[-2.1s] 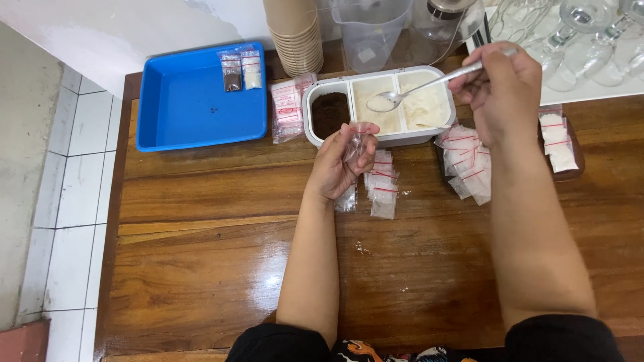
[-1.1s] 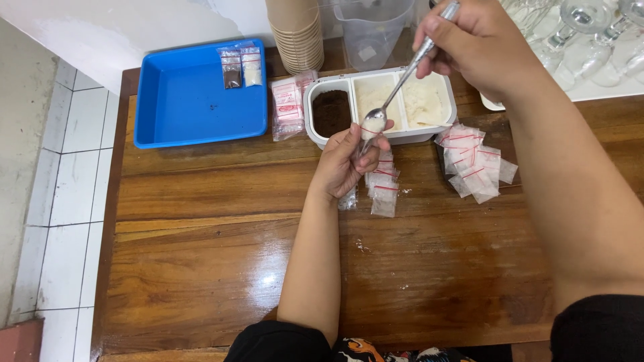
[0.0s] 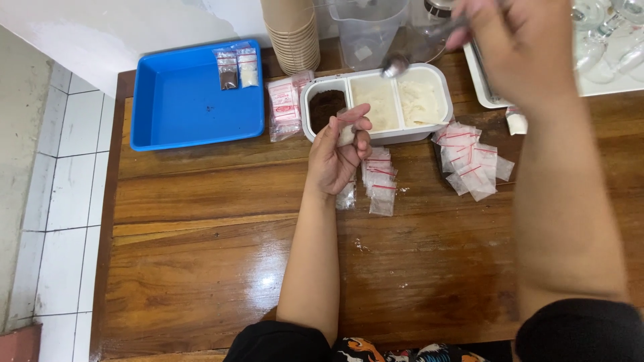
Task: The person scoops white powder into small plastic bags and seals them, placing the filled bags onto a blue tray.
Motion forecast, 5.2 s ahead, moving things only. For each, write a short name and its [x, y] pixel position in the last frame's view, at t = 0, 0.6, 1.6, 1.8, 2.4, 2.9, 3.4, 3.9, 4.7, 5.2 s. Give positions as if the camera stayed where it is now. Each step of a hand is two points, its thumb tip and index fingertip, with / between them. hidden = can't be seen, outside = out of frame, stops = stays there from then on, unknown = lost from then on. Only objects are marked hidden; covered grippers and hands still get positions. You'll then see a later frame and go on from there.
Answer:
long metal spoon: [433, 40] [406, 92] [441, 83] [449, 56] [437, 73] [434, 87] [411, 55] [401, 55] [377, 64] [362, 72]
left hand: [333, 117]/[365, 109] [331, 116]/[358, 108] [332, 116]/[362, 106] [338, 117]/[364, 108] [338, 117]/[359, 107] [340, 118]/[361, 107] [340, 114]/[362, 109] [345, 113]/[363, 115] [348, 113]/[375, 108] [336, 115]/[365, 102]
right hand: outside/[451, 23] [429, 75]/[412, 83] [483, 66]/[471, 66] [500, 30]/[488, 33] [477, 51]/[466, 54] [471, 67]/[461, 70] [456, 4]/[446, 18] [434, 3]/[429, 19] [382, 19]/[376, 43] [361, 51]/[357, 64]

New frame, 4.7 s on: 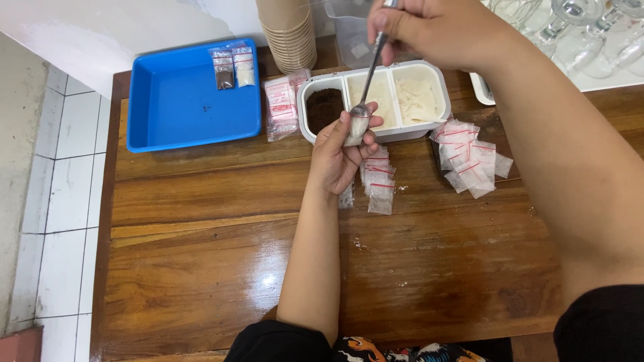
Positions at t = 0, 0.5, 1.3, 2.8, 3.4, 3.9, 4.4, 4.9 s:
long metal spoon: [373, 63] [359, 71] [354, 94] hidden [382, 146] stops
small clear zip bag with red seal: [356, 130] [349, 125] [351, 146] [357, 149] [352, 138] stops
left hand: [345, 113]/[373, 107] [333, 114]/[362, 101] [329, 115]/[362, 102] [344, 118]/[363, 93] [341, 123]/[369, 120] [341, 122]/[364, 129] [341, 120]/[360, 130] [344, 120]/[368, 122]
right hand: [378, 17]/[372, 42] [357, 50]/[354, 63] [349, 84]/[350, 86] [363, 136]/[365, 132] [358, 126]/[363, 125] [364, 119]/[359, 126] [357, 122]/[357, 128] [364, 120]/[360, 128]

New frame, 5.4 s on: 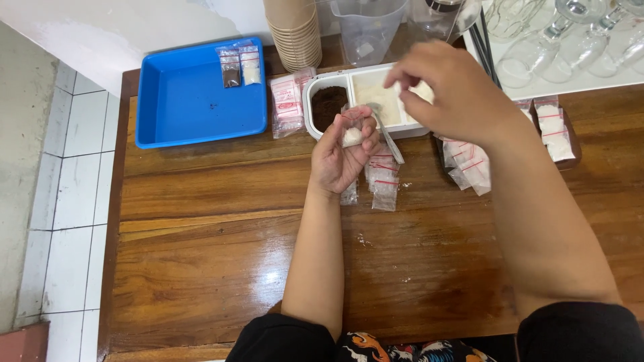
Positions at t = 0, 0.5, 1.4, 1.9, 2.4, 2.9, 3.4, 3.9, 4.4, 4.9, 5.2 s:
long metal spoon: [384, 133] [390, 118] [430, 91] [442, 94] [449, 57] [429, 60] [414, 64] [354, 90] [390, 51] [387, 112] [387, 128]
small clear zip bag with red seal: [352, 132] [343, 128] [346, 129] [351, 130] [359, 136] [361, 136] [367, 141] [358, 134] [356, 131] [342, 129] [353, 148]
left hand: [340, 115]/[370, 112] [326, 115]/[357, 105] [332, 116]/[362, 105] [339, 116]/[369, 107] [352, 118]/[380, 116] [355, 120]/[386, 120] [360, 121]/[398, 122] [325, 117]/[379, 96] [326, 118]/[377, 94] [310, 115]/[358, 86] [322, 138]/[371, 88]
right hand: [407, 91]/[389, 87] [396, 140]/[396, 140] [474, 73]/[451, 84] [481, 79]/[468, 85] [498, 16]/[486, 34] [466, 6]/[457, 30] [427, 10]/[424, 37] [353, 67]/[350, 84] [407, 24]/[391, 37] [401, 134]/[397, 133] [417, 161]/[419, 118]

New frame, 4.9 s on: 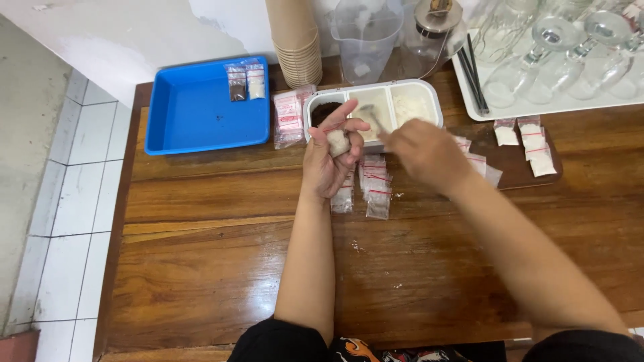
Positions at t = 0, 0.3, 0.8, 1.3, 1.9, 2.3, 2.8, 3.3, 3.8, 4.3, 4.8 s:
small clear zip bag with red seal: [338, 140] [346, 156] [405, 205] [445, 199] [440, 219] [435, 216] [427, 222] [358, 177] [307, 175] [266, 178] [241, 96]
left hand: [309, 126]/[353, 102] [318, 145]/[363, 104] [389, 210]/[415, 133] [453, 219]/[441, 181] [433, 203]/[430, 192] [429, 199]/[428, 194] [427, 205]/[424, 201] [366, 194]/[351, 170] [300, 187]/[292, 164] [255, 167]/[257, 167] [227, 89]/[234, 93]
right hand: [392, 146]/[389, 145] [403, 169]/[405, 131] [429, 211]/[426, 179] [464, 189]/[470, 190] [455, 199]/[457, 204] [445, 195]/[446, 195] [429, 203]/[434, 205] [364, 189]/[367, 178] [309, 190]/[315, 183] [271, 169]/[269, 160] [248, 86]/[249, 91]

